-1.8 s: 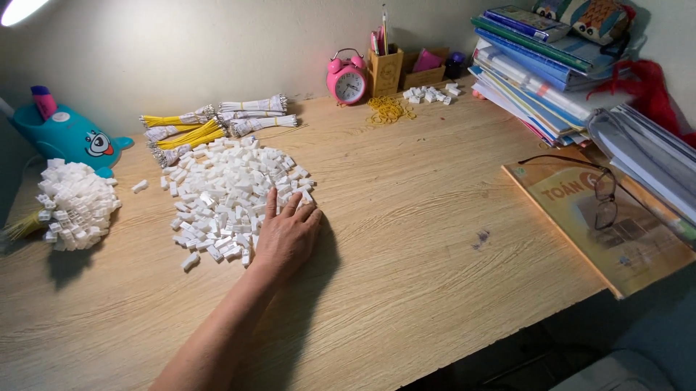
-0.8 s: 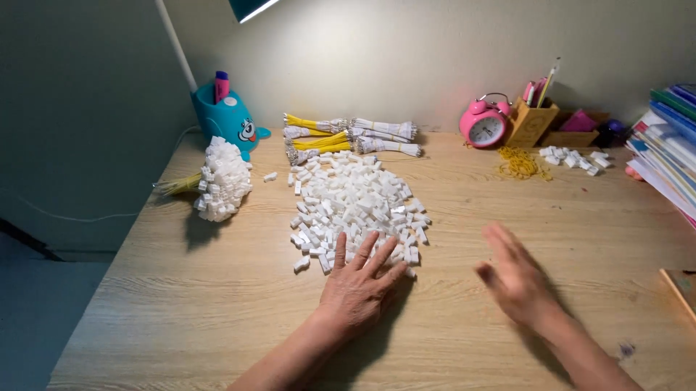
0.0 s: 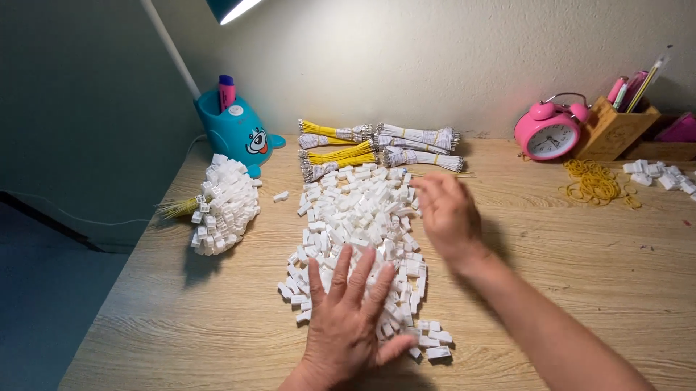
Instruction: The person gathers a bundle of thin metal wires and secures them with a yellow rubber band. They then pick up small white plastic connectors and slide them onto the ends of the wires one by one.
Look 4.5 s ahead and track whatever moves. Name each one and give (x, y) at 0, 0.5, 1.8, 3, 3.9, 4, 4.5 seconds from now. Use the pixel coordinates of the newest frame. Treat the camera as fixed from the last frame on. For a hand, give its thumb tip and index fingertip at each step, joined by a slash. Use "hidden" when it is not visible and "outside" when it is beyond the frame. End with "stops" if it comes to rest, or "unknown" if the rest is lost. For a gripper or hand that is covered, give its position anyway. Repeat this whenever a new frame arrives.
white wire bundle: (423, 159) (420, 157) (475, 266) (459, 263) (467, 262) (469, 260) (485, 251)
white paper wrapper: (398, 157) (398, 157) (445, 220) (440, 232) (445, 229) (445, 228) (454, 225)
yellow rubber band: hidden hidden hidden (456, 252) (463, 253) (463, 253) (474, 256)
left hand: (420, 344)/(396, 269) (449, 345)/(459, 342) (473, 247)/(472, 242) (447, 264)/(441, 259) (451, 264)/(448, 268) (453, 266)/(456, 267) (470, 265)/(467, 275)
right hand: (422, 194)/(412, 184) (436, 168)/(446, 157) (464, 276)/(463, 258) (458, 275)/(450, 264) (468, 270)/(460, 255) (471, 271)/(461, 254) (486, 261)/(479, 233)

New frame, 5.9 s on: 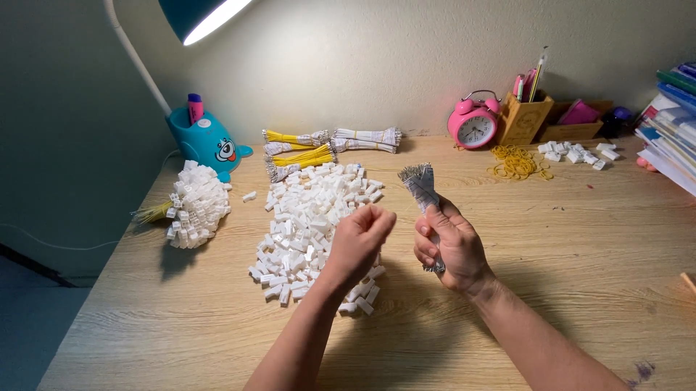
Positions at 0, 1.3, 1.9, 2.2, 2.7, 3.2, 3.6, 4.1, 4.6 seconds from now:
white wire bundle: (430, 215) (403, 230) (415, 214) (409, 220) (413, 251) (402, 247) (434, 217) (512, 155) (527, 156)
white paper wrapper: (423, 189) (387, 228) (402, 198) (397, 206) (368, 195) (15, 284) hidden hidden hidden
yellow rubber band: (407, 212) (381, 207) hidden hidden hidden hidden hidden hidden hidden
left hand: (393, 216)/(389, 221) (358, 197)/(356, 182) (403, 207)/(394, 203) (400, 214)/(396, 216) (350, 196)/(353, 183) outside (144, 246)/(155, 196) (509, 159)/(502, 142) (431, 263)/(434, 248)
right hand: (430, 205)/(419, 196) (407, 234)/(388, 216) (414, 216)/(409, 196) (402, 232)/(400, 211) (419, 249)/(386, 244) (407, 253)/(387, 250) (416, 210)/(412, 213) (482, 167)/(491, 169) (507, 161)/(509, 165)

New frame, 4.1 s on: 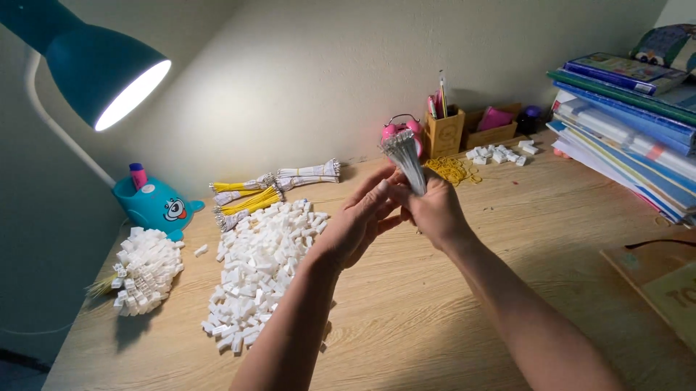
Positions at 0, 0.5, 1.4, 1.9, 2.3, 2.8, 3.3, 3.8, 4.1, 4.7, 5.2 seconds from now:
white wire bundle: (413, 174) (441, 169) (353, 313) (362, 311) (358, 316) (365, 314) (367, 301) (389, 282) (403, 268) (403, 263) (367, 331)
yellow rubber band: hidden hidden hidden hidden hidden hidden (349, 301) (320, 277) (374, 186) (429, 200) (471, 210)
yellow rubber band: hidden hidden (361, 334) (372, 332) (368, 339) (375, 337) (370, 324) (389, 305) (386, 314) (380, 335) (373, 356)
left hand: (391, 184)/(397, 166) (361, 285)/(367, 269) (337, 293)/(338, 292) (329, 290)/(326, 274) (326, 287)/(326, 277) (325, 286)/(327, 283) (359, 307)/(339, 307) (322, 275)/(321, 277) (375, 185)/(372, 186) (370, 203)/(370, 204) (332, 310)/(335, 303)
right hand: (391, 189)/(399, 189) (424, 176)/(430, 178) (335, 291)/(338, 302) (335, 303)/(347, 306) (331, 295)/(339, 306) (335, 292)/(343, 297) (340, 279)/(349, 278) (372, 255)/(377, 261) (397, 237)/(390, 241) (392, 237)/(391, 242) (336, 306)/(343, 312)

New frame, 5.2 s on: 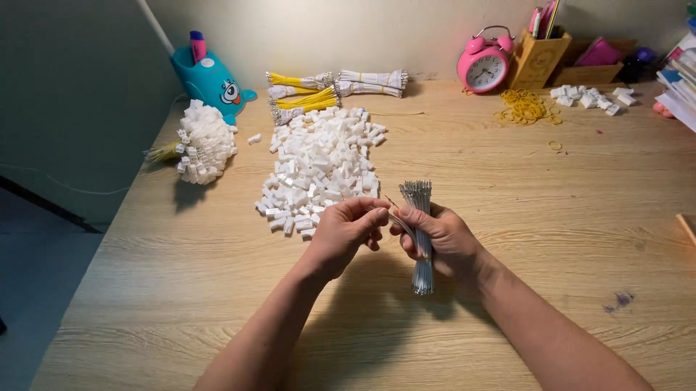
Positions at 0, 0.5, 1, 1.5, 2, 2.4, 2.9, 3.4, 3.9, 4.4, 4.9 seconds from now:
white wire bundle: (420, 237) (418, 235) (408, 227) (414, 216) (389, 175) (389, 178) (384, 174) (395, 184) (390, 179) (371, 175) (372, 177)
yellow rubber band: (423, 258) (422, 255) (411, 247) (427, 235) (400, 186) (396, 193) (394, 186) (398, 200) (396, 191) (379, 188) (379, 193)
left hand: (389, 211)/(389, 207) (393, 214)/(393, 205) (392, 207)/(390, 200) (429, 216)/(423, 205) (379, 145)/(393, 144) (383, 149)/(396, 151) (378, 147)/(388, 150) (393, 155)/(402, 160) (385, 148)/(396, 154) (359, 142)/(370, 147) (360, 146)/(374, 155)
right hand: (396, 206)/(399, 215) (392, 210)/(397, 219) (396, 197)/(391, 207) (411, 183)/(401, 193) (401, 184)/(399, 179) (400, 185)/(416, 193) (399, 178)/(395, 183) (404, 191)/(417, 194) (398, 181)/(401, 184) (384, 186)/(387, 190) (382, 192)/(389, 198)

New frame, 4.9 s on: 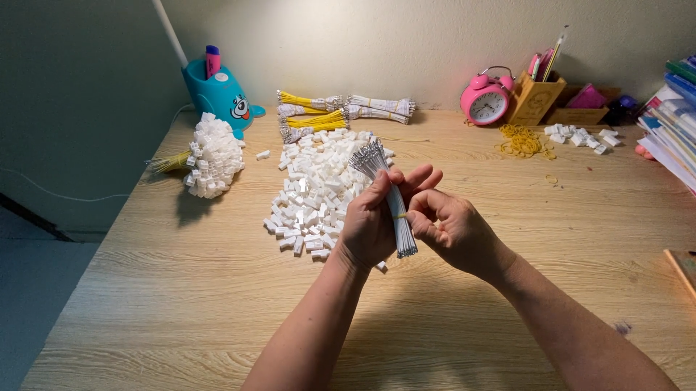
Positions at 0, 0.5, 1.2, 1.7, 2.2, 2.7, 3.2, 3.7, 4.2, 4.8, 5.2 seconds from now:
white wire bundle: (394, 200) (372, 203) (413, 210) (414, 192) (418, 195) (412, 188) (421, 187) (414, 182) (404, 179) (404, 185) (396, 180)
yellow rubber band: (401, 216) (385, 209) (430, 191) (418, 177) (422, 182) (432, 185) (443, 169) (438, 163) (407, 162) (409, 169) (408, 174)
left hand: (382, 170)/(398, 179) (339, 161)/(364, 184) (425, 206)/(428, 223) (419, 195)/(416, 209) (425, 205)/(417, 210) (414, 190)/(412, 193) (410, 198)/(416, 184) (413, 187)/(424, 166) (404, 175)/(415, 165) (407, 182)/(416, 179) (398, 185)/(401, 172)
right hand: (405, 215)/(411, 222) (389, 224)/(391, 212) (440, 194)/(427, 175) (427, 177)/(439, 185) (434, 177)/(440, 188) (450, 187)/(446, 188) (449, 155)/(448, 160) (455, 150)/(458, 160) (424, 184)/(427, 181) (419, 166)/(421, 165) (421, 183)/(422, 184)

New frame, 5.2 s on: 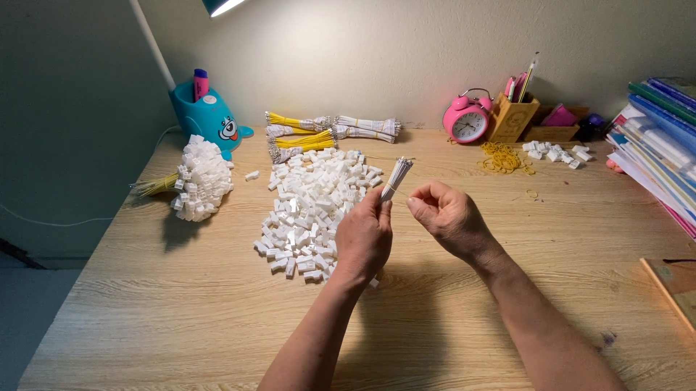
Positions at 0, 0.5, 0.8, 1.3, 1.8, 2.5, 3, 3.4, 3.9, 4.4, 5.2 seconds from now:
white wire bundle: (386, 198) (403, 206) (385, 198) (386, 199) (382, 199) (392, 205) (395, 204) (401, 203) (381, 202) (383, 205) (398, 212)
yellow rubber band: (398, 192) (432, 188) (402, 189) (401, 187) (398, 187) (397, 185) (402, 190) (422, 176) (455, 180) (449, 186) (427, 191)
left hand: (388, 203)/(391, 190) (404, 211)/(414, 189) (387, 201)/(394, 182) (388, 200)/(396, 188) (383, 199)/(391, 189) (395, 203)/(404, 195) (399, 209)/(404, 197) (397, 212)/(404, 197) (385, 204)/(389, 201) (387, 204)/(392, 219) (400, 212)/(404, 224)
right hand: (411, 200)/(412, 202) (439, 170)/(436, 175) (406, 205)/(412, 191) (407, 196)/(416, 181) (421, 193)/(418, 189) (404, 189)/(406, 186) (406, 191)/(410, 191) (425, 176)/(423, 180) (452, 180)/(447, 185) (441, 186)/(446, 179) (430, 183)/(436, 177)

